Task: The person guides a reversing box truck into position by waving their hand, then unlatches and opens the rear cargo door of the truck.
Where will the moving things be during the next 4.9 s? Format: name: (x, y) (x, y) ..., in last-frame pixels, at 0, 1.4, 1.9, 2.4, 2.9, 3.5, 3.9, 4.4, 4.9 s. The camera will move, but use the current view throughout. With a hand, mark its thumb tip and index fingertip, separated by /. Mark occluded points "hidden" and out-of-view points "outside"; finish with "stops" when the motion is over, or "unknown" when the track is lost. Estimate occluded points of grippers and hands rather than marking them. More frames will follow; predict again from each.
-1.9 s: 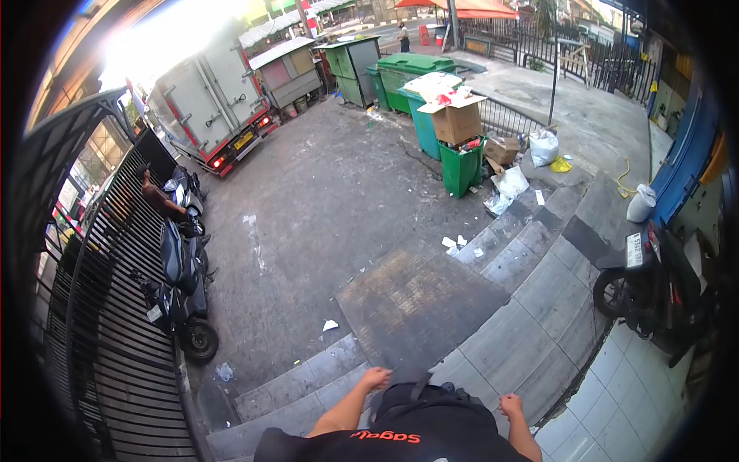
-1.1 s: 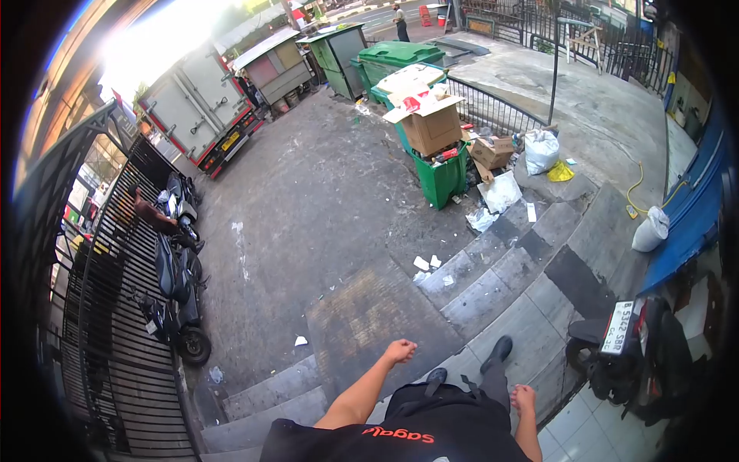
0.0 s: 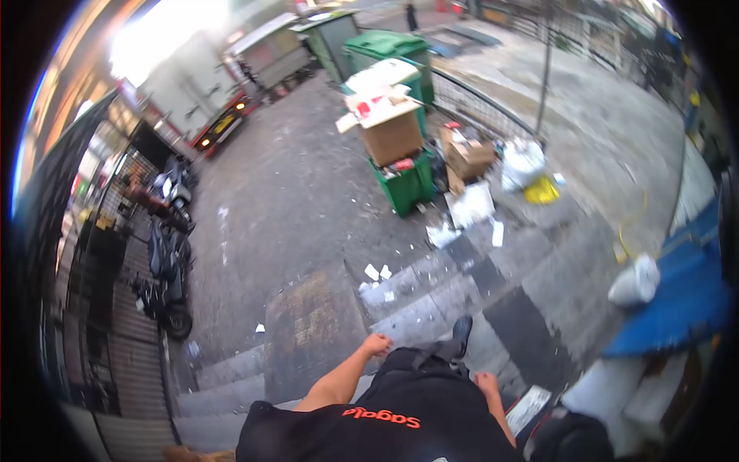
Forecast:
left hand: (393, 341)/(390, 343) (495, 309)/(492, 317) (521, 258)/(518, 265) (568, 300)/(565, 307) (578, 271)/(576, 276) (591, 250)/(590, 256) (590, 261)/(590, 268) stops
right hand: (476, 375)/(475, 379) (542, 228)/(545, 232) (564, 248)/(564, 251) (599, 226)/(599, 229) (613, 229)/(613, 229) (607, 184)/(605, 184) (599, 200)/(599, 203) (612, 187)/(609, 186) (593, 200)/(592, 201)

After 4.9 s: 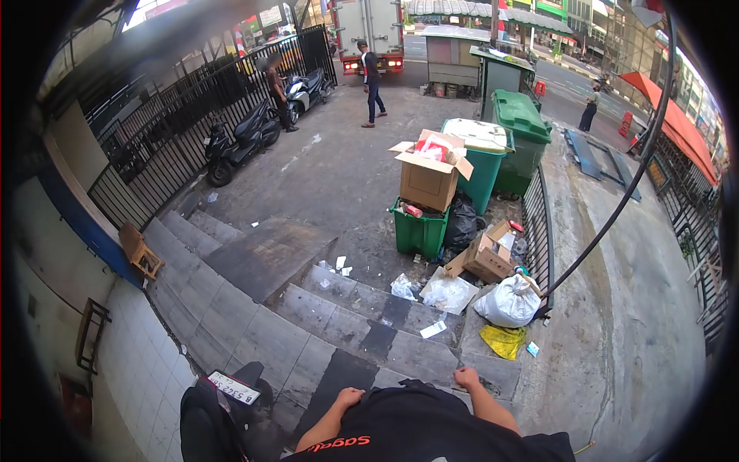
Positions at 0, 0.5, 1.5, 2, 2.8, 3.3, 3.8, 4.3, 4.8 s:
left hand: (365, 391)/(361, 394) (367, 392)/(364, 396) (388, 386)/(383, 388) (388, 389)/(383, 391) (353, 389)/(352, 392) (356, 400)/(355, 404) (357, 386)/(356, 391) (346, 380)/(347, 383) (355, 407)/(356, 412)
right hand: (452, 375)/(454, 375) (449, 392)/(453, 392) (476, 383)/(476, 385) (470, 393)/(473, 395) (442, 380)/(447, 380) (429, 361)/(433, 362) (445, 363)/(449, 365) (397, 6)/outside outside

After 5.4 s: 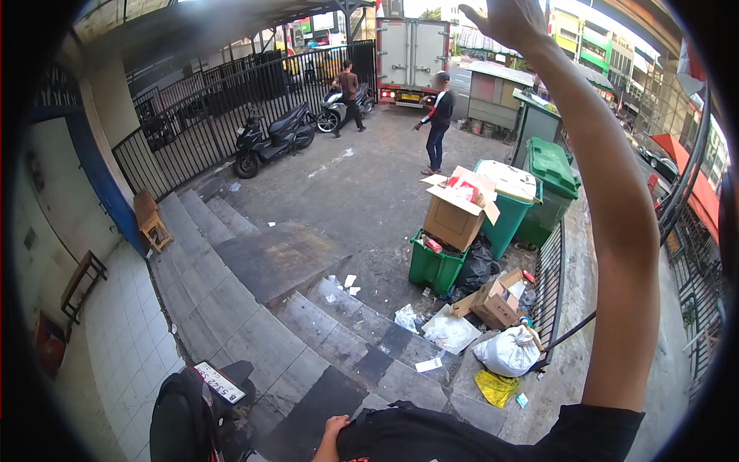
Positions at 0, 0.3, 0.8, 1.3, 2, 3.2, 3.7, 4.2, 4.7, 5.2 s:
left hand: (348, 415)/(345, 419) (346, 420)/(343, 423) (346, 418)/(345, 423) (358, 407)/(357, 411) (352, 427)/(349, 433) (361, 419)/(355, 421) stops
right hand: (470, 4)/outside (466, 52)/(474, 22) (448, 411)/(449, 408) (456, 389)/(458, 392) (458, 418)/(462, 420) (445, 409)/(448, 410) stops

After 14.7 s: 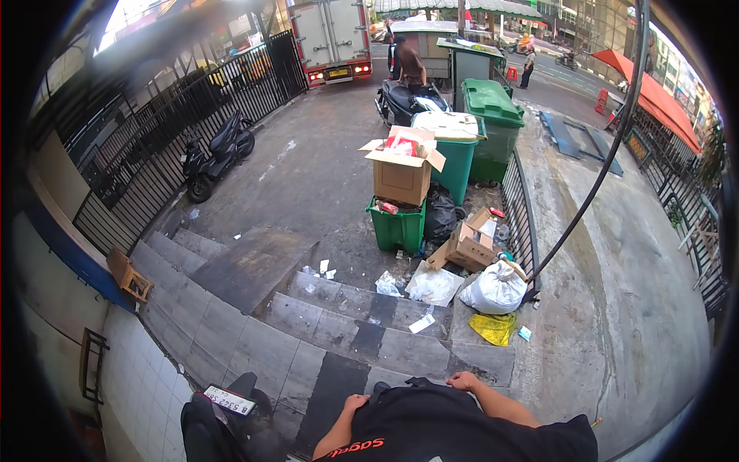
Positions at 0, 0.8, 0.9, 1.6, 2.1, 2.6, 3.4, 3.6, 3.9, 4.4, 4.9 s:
left hand: (370, 396)/(365, 398) (369, 396)/(365, 399) (369, 396)/(365, 398) (369, 395)/(364, 398) (369, 395)/(365, 398) (369, 396)/(365, 399) (370, 396)/(365, 398) (370, 395)/(365, 398) (369, 395)/(364, 397) (363, 392)/(360, 395) (308, 369)/(308, 372)
right hand: (446, 382)/(452, 382) (446, 383)/(451, 383) (446, 383)/(451, 383) (447, 383)/(452, 382) (446, 384)/(451, 384) (446, 384)/(451, 383) (447, 384)/(452, 384) (447, 384)/(453, 384) (448, 384)/(451, 385) (445, 384)/(450, 383) (412, 352)/(419, 353)

